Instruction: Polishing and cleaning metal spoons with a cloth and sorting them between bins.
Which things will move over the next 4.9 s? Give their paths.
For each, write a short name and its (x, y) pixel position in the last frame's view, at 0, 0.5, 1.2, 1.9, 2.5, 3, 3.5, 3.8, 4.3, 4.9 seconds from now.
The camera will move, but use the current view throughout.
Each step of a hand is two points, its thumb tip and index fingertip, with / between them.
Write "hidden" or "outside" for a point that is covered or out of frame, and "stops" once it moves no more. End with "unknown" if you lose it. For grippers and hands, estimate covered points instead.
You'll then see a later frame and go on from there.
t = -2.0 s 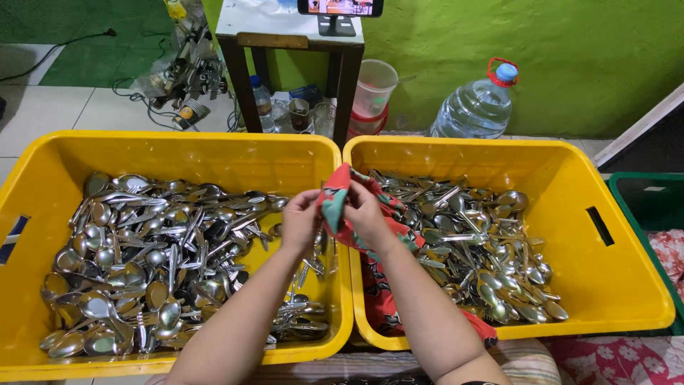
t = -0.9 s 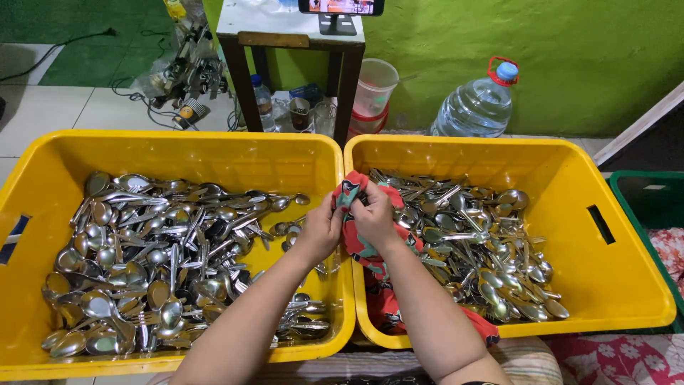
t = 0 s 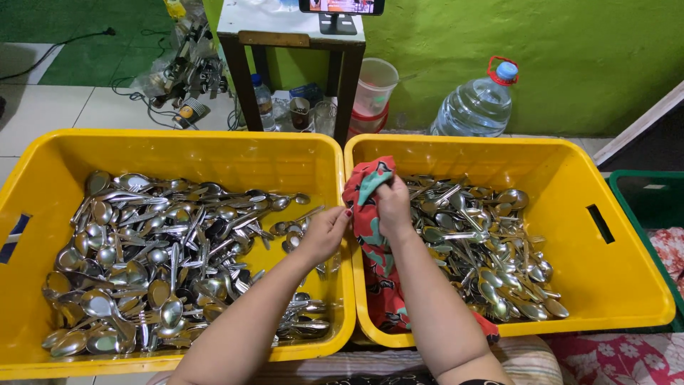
red and teal floral cloth: (374, 230) (371, 237) (390, 237) (375, 240) (372, 236) (372, 241) stops
small metal fork: (355, 201) (359, 194) (374, 205) hidden hidden (354, 210) (354, 204) hidden hidden hidden
left hand: (346, 212)/(350, 228) (350, 216)/(346, 234) (365, 229)/(360, 247) (358, 222)/(354, 244) (355, 222)/(352, 238) (355, 225)/(354, 240) (352, 223)/(353, 235) (355, 227)/(354, 238) (353, 222)/(351, 239) (357, 227)/(350, 242)
right hand: (371, 182)/(374, 176) (359, 194)/(359, 185) (418, 171)/(411, 170) (375, 184)/(367, 188) (357, 192)/(359, 182) (359, 186)/(356, 186) (354, 190)/(355, 182) (362, 189)/(364, 180) (359, 190)/(354, 183) (355, 183)/(351, 187)

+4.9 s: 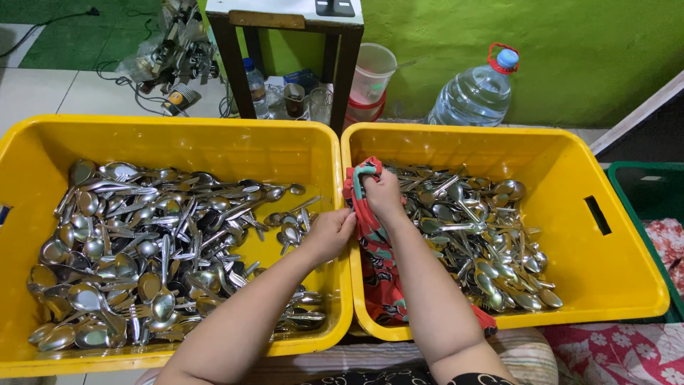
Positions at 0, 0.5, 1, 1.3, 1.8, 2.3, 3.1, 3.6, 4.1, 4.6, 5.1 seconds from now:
red and teal floral cloth: (372, 233) (371, 232) (372, 231) (373, 230) (374, 233) (388, 229) (371, 230) stops
right hand: (353, 173)/(349, 177) (359, 179)/(353, 172) (360, 177)/(362, 172) (360, 177)/(362, 168) (372, 167)/(372, 168) (398, 164)/(382, 166) (358, 170)/(354, 171) (370, 166)/(368, 168) (369, 169)/(365, 168) (377, 164)/(375, 165) (359, 176)/(362, 172)

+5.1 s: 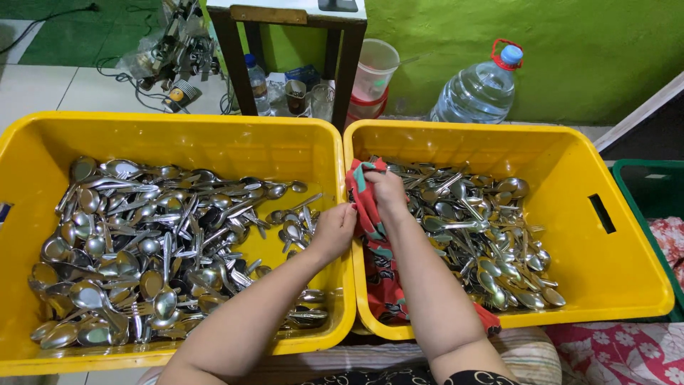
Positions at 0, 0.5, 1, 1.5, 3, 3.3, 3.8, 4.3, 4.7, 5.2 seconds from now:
small metal fork: hidden (358, 188) (364, 177) (373, 163) (348, 193) (347, 211) (343, 189) (344, 181) stops
left hand: (354, 209)/(352, 226) (350, 206)/(352, 225) (350, 207)/(351, 229) (357, 202)/(340, 183) (333, 185)/(332, 176) (331, 186)/(332, 186) (338, 190)/(329, 195) (348, 209)/(353, 214) (359, 216)/(358, 224) (348, 210)/(354, 217)
right hand: (359, 175)/(362, 171) (397, 160)/(394, 162) (360, 172)/(359, 169) (369, 170)/(375, 168) (354, 207)/(356, 208) (359, 205)/(356, 203) (361, 172)/(362, 170) (346, 196)/(344, 186) (363, 169)/(361, 182) (350, 198)/(347, 189)

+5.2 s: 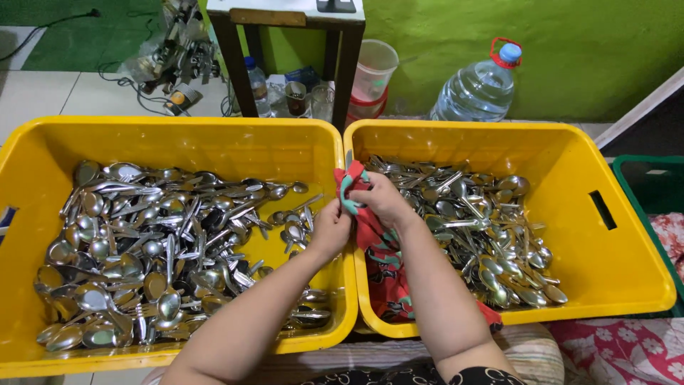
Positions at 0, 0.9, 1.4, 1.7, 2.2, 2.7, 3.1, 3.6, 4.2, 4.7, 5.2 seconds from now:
red and teal floral cloth: (373, 236) (374, 236) (375, 237) (374, 235) (374, 235) (379, 234) (375, 237) (373, 236) (378, 232) (387, 234) (390, 229)
small metal fork: (346, 179) (352, 178) (352, 177) (357, 176) (357, 177) (357, 202) (358, 179) (356, 176) (358, 198) (366, 193) (365, 192)
right hand: (351, 197)/(348, 188) (347, 198)/(349, 191) (351, 201)/(350, 193) (349, 189)/(349, 186) (351, 199)/(351, 188) (366, 182)/(369, 172) (350, 199)/(352, 186) (348, 197)/(350, 185) (359, 177)/(362, 169) (380, 166)/(385, 161) (384, 166)/(385, 163)

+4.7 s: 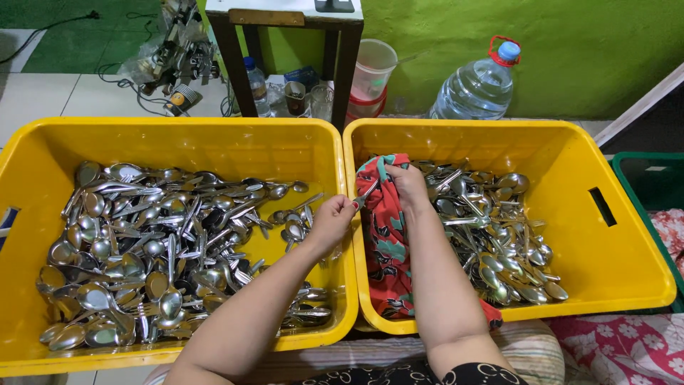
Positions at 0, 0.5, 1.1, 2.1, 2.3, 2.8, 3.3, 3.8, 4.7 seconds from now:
red and teal floral cloth: (387, 233) (390, 229) (388, 222) (375, 232) (381, 228) (392, 187) (387, 213) (401, 217) (401, 202)
small metal spoon: hidden hidden hidden (283, 218) (272, 201) (292, 193) (296, 193) stops
left hand: (355, 207)/(355, 215) (355, 208)/(351, 218) (309, 232)/(294, 217) (286, 221)/(289, 222) (282, 205)/(279, 204) (304, 190)/(301, 187) (307, 194)/(306, 188) (309, 197)/(310, 192) (305, 201)/(307, 192)
right hand: (380, 165)/(385, 161) (384, 166)/(384, 163) (415, 149)/(415, 142) (363, 187)/(366, 190) (366, 189)/(366, 181) (386, 170)/(392, 166) (439, 189)/(448, 187) (419, 159)/(429, 162) (407, 178)/(416, 160)

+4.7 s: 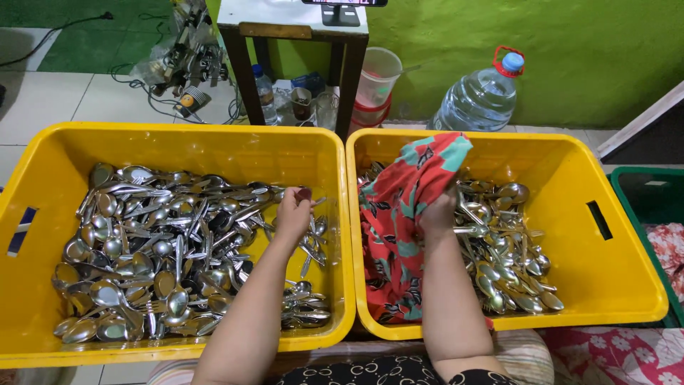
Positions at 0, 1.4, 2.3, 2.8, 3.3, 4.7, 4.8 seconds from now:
red and teal floral cloth: (402, 209) (370, 225) (377, 219) (375, 228) (375, 222) (373, 229) (372, 228)
small metal spoon: (302, 197) (335, 205) (355, 216) (368, 223) (369, 227) hidden hidden
left hand: (307, 204)/(309, 196) (341, 209)/(334, 198) (370, 250)/(379, 235) (369, 237)/(369, 231) (367, 235)/(368, 231) (355, 219)/(350, 233) (354, 218)/(351, 233)
right hand: (408, 185)/(417, 168) (349, 196)/(345, 187) (385, 182)/(363, 170) (387, 184)/(373, 180) (378, 185)/(379, 166) (371, 187)/(367, 178) (364, 194)/(363, 172)

